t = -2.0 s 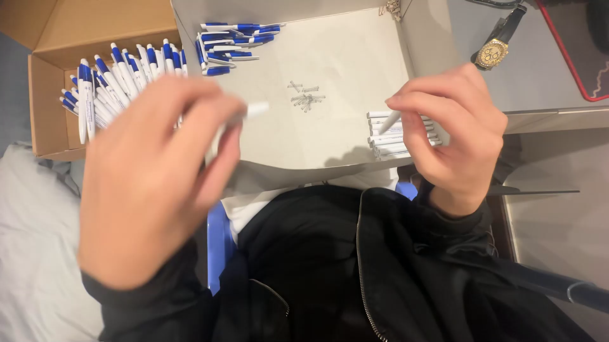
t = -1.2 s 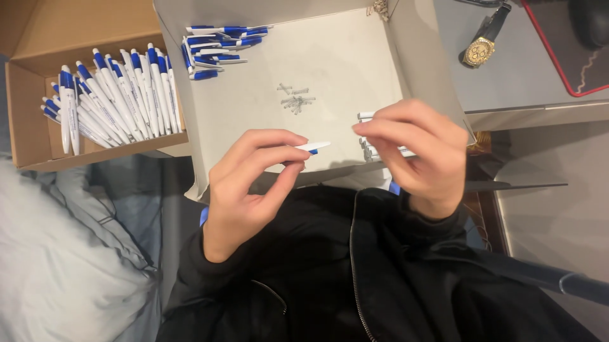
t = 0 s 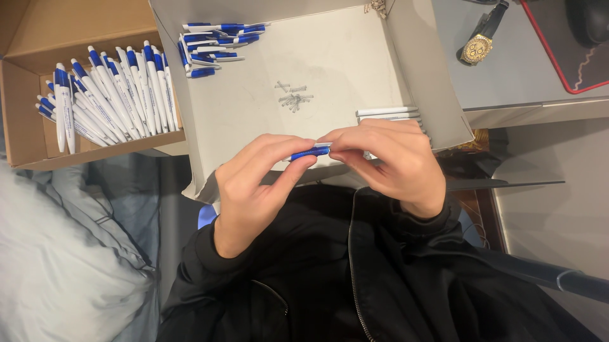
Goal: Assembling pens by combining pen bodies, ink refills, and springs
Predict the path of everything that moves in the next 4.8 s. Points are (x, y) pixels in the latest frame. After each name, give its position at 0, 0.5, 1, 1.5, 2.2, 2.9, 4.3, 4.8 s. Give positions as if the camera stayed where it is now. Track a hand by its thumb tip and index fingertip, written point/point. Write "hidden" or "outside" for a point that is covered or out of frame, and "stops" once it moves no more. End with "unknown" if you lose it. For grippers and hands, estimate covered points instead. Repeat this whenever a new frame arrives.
blue and white pen cap with clip: (309, 152) (308, 152) (311, 155) (313, 156) (314, 153) (312, 156) (298, 195) (307, 203)
white pen barrel: (337, 149) (335, 150) (344, 152) (343, 154) (349, 151) (351, 151) (367, 175) (370, 184)
left hand: (312, 154)/(309, 145) (313, 153)/(311, 144) (320, 155)/(317, 148) (315, 155)/(322, 150) (315, 155)/(322, 150) (314, 158)/(322, 148) (312, 195)/(310, 183) (317, 210)/(316, 191)
right hand: (333, 147)/(330, 147) (328, 145)/(332, 146) (325, 150)/(326, 140) (322, 158)/(322, 139) (328, 148)/(326, 130) (325, 153)/(327, 133) (417, 151)/(418, 155) (410, 165)/(415, 164)

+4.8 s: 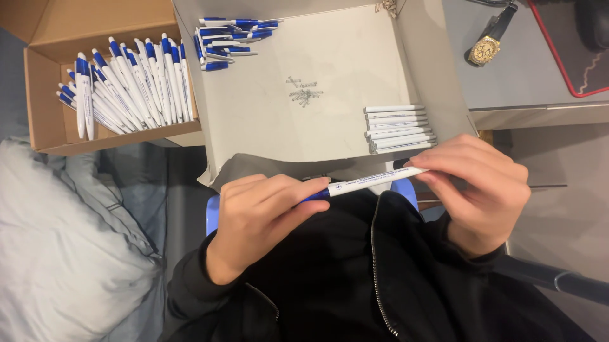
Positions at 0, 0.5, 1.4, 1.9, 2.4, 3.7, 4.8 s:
blue and white pen cap with clip: (315, 195) (309, 193) (301, 186) (296, 183) (296, 184) (302, 186) (302, 185)
white pen barrel: (377, 179) (373, 179) (366, 178) (365, 173) (364, 171) (370, 175) (367, 178)
left hand: (325, 202)/(324, 183) (319, 199)/(319, 180) (301, 189)/(304, 184) (298, 186)/(296, 174) (300, 190)/(295, 174) (306, 193)/(303, 176) (302, 185)/(303, 181)
right hand: (415, 162)/(420, 160) (407, 168)/(414, 163) (413, 171)/(406, 174) (404, 187)/(403, 142) (404, 159)/(402, 156) (418, 162)/(409, 168) (426, 167)/(421, 191)

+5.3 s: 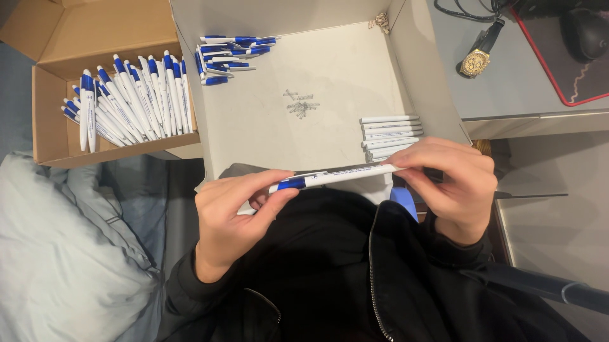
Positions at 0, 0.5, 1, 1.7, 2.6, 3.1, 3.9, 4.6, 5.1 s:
blue and white pen cap with clip: (290, 184) (292, 186) (293, 187) (295, 191) (299, 194) (299, 195) (296, 197) stops
white pen barrel: (355, 173) (359, 175) (360, 176) (361, 179) (362, 182) stops
left hand: (294, 187)/(285, 176) (297, 189)/(290, 178) (300, 191)/(292, 179) (302, 194)/(296, 187) (306, 199)/(300, 189) (306, 199)/(302, 190) (301, 201)/(299, 193) (303, 204)/(300, 194) (305, 205)/(305, 193)
right hand: (392, 162)/(398, 161) (393, 167)/(398, 161) (398, 170)/(397, 165) (400, 172)/(396, 170) (406, 169)/(404, 183) (409, 170)/(420, 200) (390, 187)/(388, 190) (391, 188)/(387, 192) (391, 183)/(387, 183)

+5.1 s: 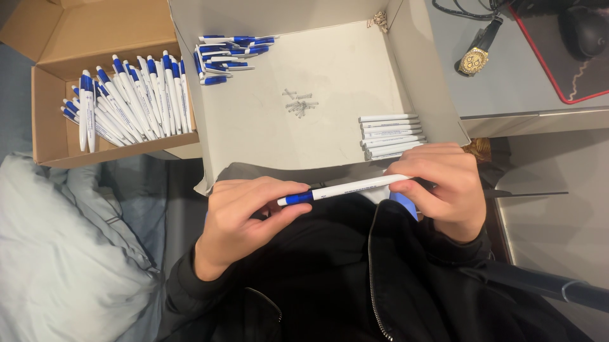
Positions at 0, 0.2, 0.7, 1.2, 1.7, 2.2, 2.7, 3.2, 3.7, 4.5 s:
blue and white pen cap with clip: (297, 199) (292, 197) (115, 183) (38, 96) (117, 66) (152, 68) hidden hidden hidden hidden
white pen barrel: (363, 184) (358, 185) (195, 180) (95, 137) (130, 107) (151, 93) hidden hidden hidden hidden
left hand: (305, 203)/(305, 191) (301, 200)/(298, 188) (125, 185)/(122, 177) (71, 128)/(16, 87) (135, 106)/(133, 83) (164, 114)/(165, 105) (174, 113)/(168, 91) (232, 122)/(228, 121) (257, 147)/(252, 149) (250, 160)/(253, 172)
right hand: (391, 180)/(387, 181) (384, 183)/(383, 183) (389, 170)/(387, 178) (390, 167)/(389, 179) (387, 167)/(390, 180) (384, 168)/(389, 179) (383, 168)/(385, 177) (376, 163)/(383, 170) (389, 127)/(393, 133) (381, 114)/(384, 119)

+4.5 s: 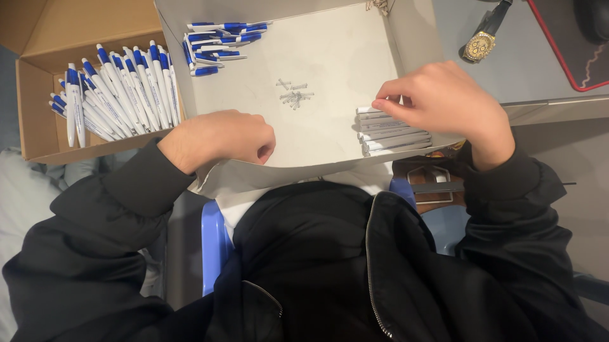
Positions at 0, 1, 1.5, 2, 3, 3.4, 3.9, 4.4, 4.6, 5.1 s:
thin white ink refill: hidden (273, 161) (294, 90) (295, 88) (297, 88) (298, 85) (298, 80) (298, 65) (298, 67) (298, 71)
left hand: (244, 151)/(247, 164) (250, 154)/(247, 164) (280, 86)/(269, 90) (286, 91)/(285, 81) (283, 86)/(277, 86) (284, 82)/(270, 86) (282, 76)/(276, 76) (286, 67)/(277, 65) (285, 69)/(277, 72) (263, 72)/(283, 74)

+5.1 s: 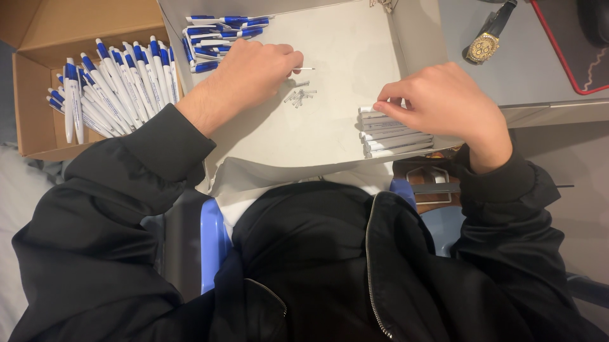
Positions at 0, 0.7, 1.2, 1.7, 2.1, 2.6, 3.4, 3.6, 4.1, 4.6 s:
thin white ink refill: (301, 68) (297, 72) (296, 74) (298, 72) (297, 72) (299, 67) (297, 70) (295, 70) (288, 63) (309, 77)
left hand: (265, 69)/(285, 72) (285, 77)/(282, 73) (284, 74)/(283, 66) (292, 73)/(291, 73) (290, 70)/(292, 73) (290, 66)/(284, 68) (286, 69)/(283, 68) (284, 70)/(288, 67) (283, 65)/(286, 63) (320, 83)/(320, 79)
right hand: (381, 103)/(388, 108) (382, 103)/(388, 109) (382, 104)/(388, 109) (382, 103)/(388, 109) (382, 104)/(388, 109) (381, 104)/(387, 109) (380, 106)/(386, 110) (381, 107)/(386, 112) (384, 111)/(386, 115) (358, 102)/(355, 96)

